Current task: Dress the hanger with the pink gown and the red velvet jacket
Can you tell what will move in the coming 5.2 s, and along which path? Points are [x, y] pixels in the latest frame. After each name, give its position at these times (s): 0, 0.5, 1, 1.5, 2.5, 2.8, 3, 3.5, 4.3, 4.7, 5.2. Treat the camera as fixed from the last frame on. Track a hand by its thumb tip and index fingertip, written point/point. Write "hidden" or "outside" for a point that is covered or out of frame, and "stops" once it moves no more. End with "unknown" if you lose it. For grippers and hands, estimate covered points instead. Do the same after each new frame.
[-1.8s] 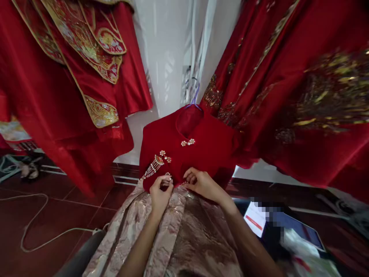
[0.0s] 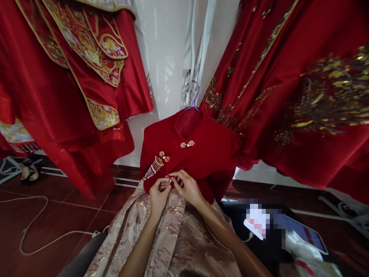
red velvet jacket: [189, 154] [189, 154] [189, 154] [190, 154] [192, 154] [191, 153] [191, 154] [197, 154] [198, 155] [197, 152] [194, 132]
left hand: [170, 185]/[169, 181] [165, 185]/[165, 181] [171, 185]/[170, 181] [172, 184]/[170, 182] [166, 157]/[167, 157] [167, 159]/[167, 157] [168, 159]/[169, 157] [191, 149]/[190, 145] [192, 146]/[192, 148] [176, 137]/[178, 128] [149, 131]/[144, 118]
right hand: [175, 180]/[170, 176] [184, 173]/[181, 171] [176, 182]/[173, 175] [176, 181]/[173, 176] [188, 184]/[185, 182] [186, 186]/[183, 183] [186, 186]/[185, 184] [215, 198]/[213, 192] [209, 183]/[207, 180] [183, 131]/[195, 130] [222, 134]/[224, 133]

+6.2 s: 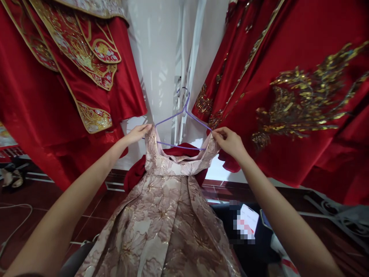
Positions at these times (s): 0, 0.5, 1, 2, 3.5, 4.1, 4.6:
red velvet jacket: [180, 151] [180, 151] [180, 151] [180, 151] [180, 151] [180, 151] [165, 138]
left hand: [152, 128]/[153, 127] [135, 141]/[135, 143] [171, 141]/[172, 145] [185, 153]/[183, 158] [143, 134]/[147, 137] [139, 159]/[138, 159] [158, 108]/[155, 110]
right hand: [213, 134]/[214, 133] [227, 146]/[227, 148] [223, 169]/[224, 170] [214, 129]/[214, 129] [211, 128]/[213, 129] stops

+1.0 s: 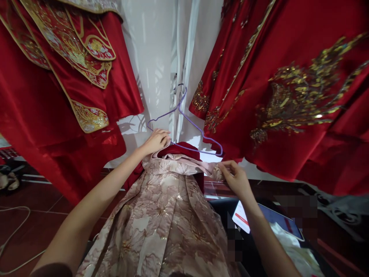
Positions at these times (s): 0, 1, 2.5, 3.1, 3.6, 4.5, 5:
red velvet jacket: [180, 150] [180, 150] [180, 150] [180, 150] [162, 135] [168, 137] [177, 136]
pink floral gown: [166, 217] [166, 217] [164, 212] [164, 210] [163, 209] [163, 212] [163, 212]
left hand: [169, 138]/[170, 143] [183, 150]/[180, 155] [141, 132]/[144, 135] [137, 157]/[136, 158] [155, 105]/[152, 108] [162, 133]/[159, 132] [159, 135]/[158, 134]
right hand: [220, 165]/[221, 166] [211, 125]/[211, 126] [208, 125]/[210, 126] stops

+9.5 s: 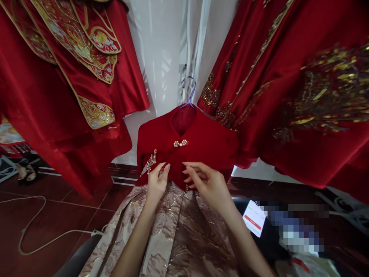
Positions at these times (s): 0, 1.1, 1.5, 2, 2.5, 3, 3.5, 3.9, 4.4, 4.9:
left hand: [172, 167]/[172, 169] [159, 158]/[155, 156] [160, 158]/[157, 153] [159, 156]/[158, 153] [158, 156]/[156, 153] [153, 178]/[148, 172] [154, 180]/[147, 169] [155, 181]/[149, 168] [156, 177]/[150, 165] [145, 173]/[140, 169]
right hand: [188, 171]/[185, 163] [178, 170]/[178, 167] [164, 156]/[165, 155] [165, 154]/[166, 155] [165, 157]/[167, 154] [183, 180]/[179, 179] [182, 184]/[183, 176] [182, 184]/[182, 174] [181, 182]/[180, 176] [183, 178]/[183, 177]

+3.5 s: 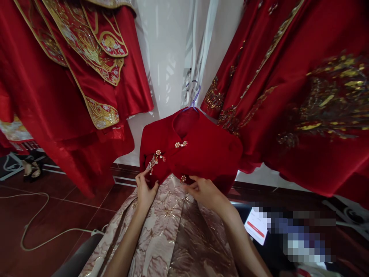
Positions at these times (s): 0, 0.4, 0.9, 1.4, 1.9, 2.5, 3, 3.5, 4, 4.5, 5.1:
left hand: [156, 181]/[149, 170] [157, 182]/[152, 169] [159, 178]/[153, 167] [147, 173]/[143, 169] [179, 185]/[182, 180] [176, 183]/[172, 181] [172, 183]/[171, 182] [175, 185]/[175, 183] [175, 185]/[177, 179] [175, 184]/[176, 186] [175, 185]/[176, 188]
right hand: [184, 186]/[185, 178] [185, 187]/[184, 176] [183, 184]/[183, 178] [185, 180]/[186, 179] [194, 166]/[196, 166] [184, 182]/[182, 175] [180, 184]/[177, 178] [179, 182]/[177, 177] stops

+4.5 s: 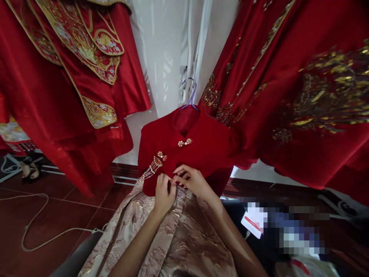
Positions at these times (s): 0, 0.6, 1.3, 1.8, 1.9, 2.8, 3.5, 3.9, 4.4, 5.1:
left hand: [173, 182]/[174, 183] [173, 183]/[174, 186] [166, 183]/[167, 181] [173, 184]/[173, 180] [174, 185]/[174, 180] [173, 184]/[173, 182] [164, 158]/[164, 158] [162, 157]/[164, 155] [164, 158]/[166, 155] [186, 146]/[185, 144]
right hand: [176, 178]/[174, 174] [177, 178]/[174, 173] [187, 177]/[184, 170] [185, 177]/[183, 173] [185, 177]/[182, 175] [179, 182]/[179, 180] [187, 182]/[189, 181] [185, 184]/[187, 182] [186, 185]/[187, 183] [190, 189]/[193, 188]

